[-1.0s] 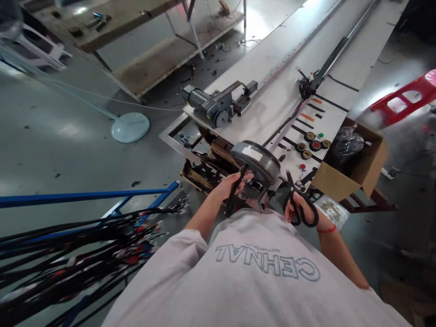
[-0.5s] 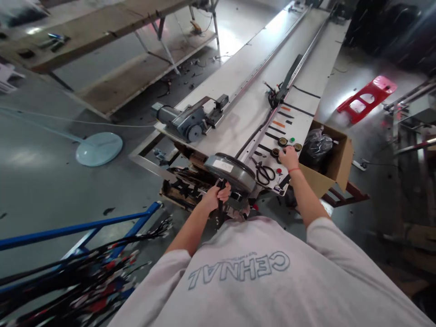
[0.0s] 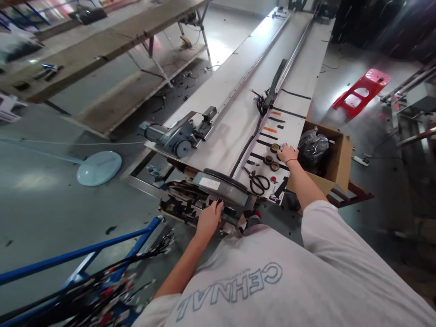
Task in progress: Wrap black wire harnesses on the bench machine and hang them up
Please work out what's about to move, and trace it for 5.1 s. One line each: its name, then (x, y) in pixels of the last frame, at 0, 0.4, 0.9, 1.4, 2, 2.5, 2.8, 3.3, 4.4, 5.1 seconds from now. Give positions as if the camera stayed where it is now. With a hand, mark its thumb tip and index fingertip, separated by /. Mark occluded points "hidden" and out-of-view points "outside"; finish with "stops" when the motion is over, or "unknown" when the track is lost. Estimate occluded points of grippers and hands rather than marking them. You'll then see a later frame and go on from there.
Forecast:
black wire harness: (241, 156) (242, 156) (245, 156) (237, 151) (248, 147) (245, 153) (242, 154) (243, 154) (247, 147) (247, 143)
left hand: (221, 202)/(221, 208) (217, 217)/(215, 224) (212, 224)/(217, 231) (197, 213)/(202, 220) (211, 215)/(212, 219) (214, 226)/(213, 231) (207, 240)/(208, 243) (204, 244)/(205, 247) (205, 236)/(205, 241) (195, 241)/(198, 237)
right hand: (279, 151)/(283, 147) (279, 151)/(283, 146) (276, 146)/(280, 142) (214, 203)/(213, 202) (210, 202)/(204, 193) (272, 178)/(281, 176) (277, 175)/(286, 180) stops

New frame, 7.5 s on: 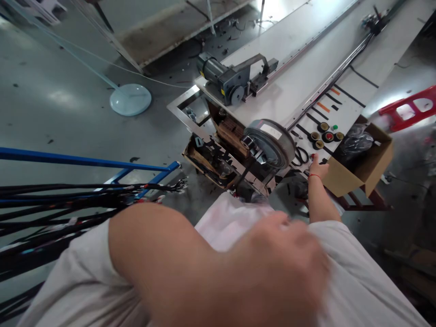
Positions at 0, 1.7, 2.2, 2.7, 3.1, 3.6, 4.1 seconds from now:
black wire harness: (317, 95) (318, 94) (324, 86) (325, 86) (316, 90) (316, 90) (314, 94)

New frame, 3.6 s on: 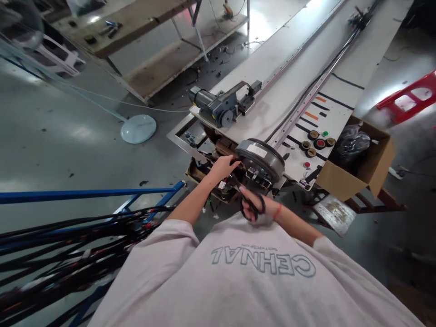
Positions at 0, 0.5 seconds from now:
left hand: (239, 161)/(236, 162) (235, 167)/(232, 175)

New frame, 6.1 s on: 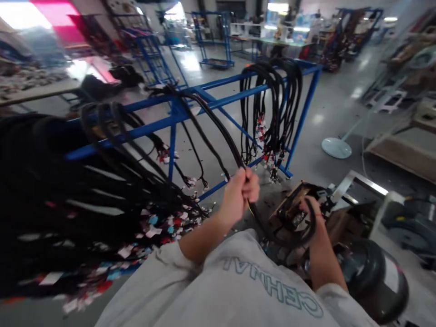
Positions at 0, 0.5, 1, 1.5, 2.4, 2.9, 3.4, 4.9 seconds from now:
black wire harness with colored connectors: (242, 171) (261, 167) (295, 211) (299, 190) (296, 203) (331, 246) (321, 241) (317, 251)
left hand: (242, 166)/(245, 177) (264, 161)/(260, 168) (328, 176)/(325, 182) (306, 187)/(298, 193) (302, 207)/(290, 208) (349, 252)/(334, 251) (325, 243)/(317, 244) (347, 272)/(345, 271)

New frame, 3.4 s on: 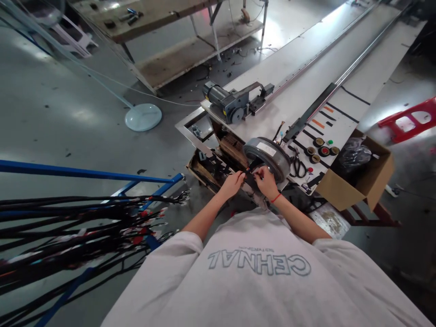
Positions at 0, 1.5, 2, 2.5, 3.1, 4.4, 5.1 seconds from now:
black wire harness with colored connectors: (244, 176) (250, 176) hidden hidden (245, 187) (244, 190) (230, 210)
left hand: (245, 174)/(246, 179) (260, 158)/(260, 158) unknown
right hand: (255, 174)/(256, 173) (299, 101)/(305, 106) (290, 120)/(295, 127) (310, 131)/(308, 125) (318, 146)/(324, 147) (324, 142)/(326, 146) (317, 161)/(331, 160)

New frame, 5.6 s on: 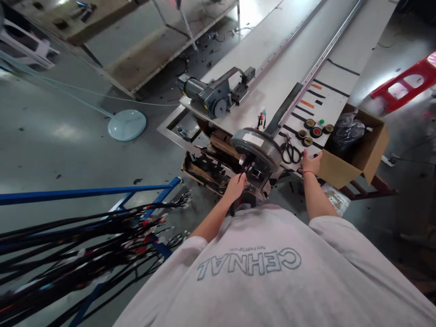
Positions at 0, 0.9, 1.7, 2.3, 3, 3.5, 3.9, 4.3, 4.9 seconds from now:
black wire harness with colored connectors: (232, 196) (239, 177) (238, 180) (235, 181) (233, 182) (237, 178) (229, 190) (231, 185) (239, 178)

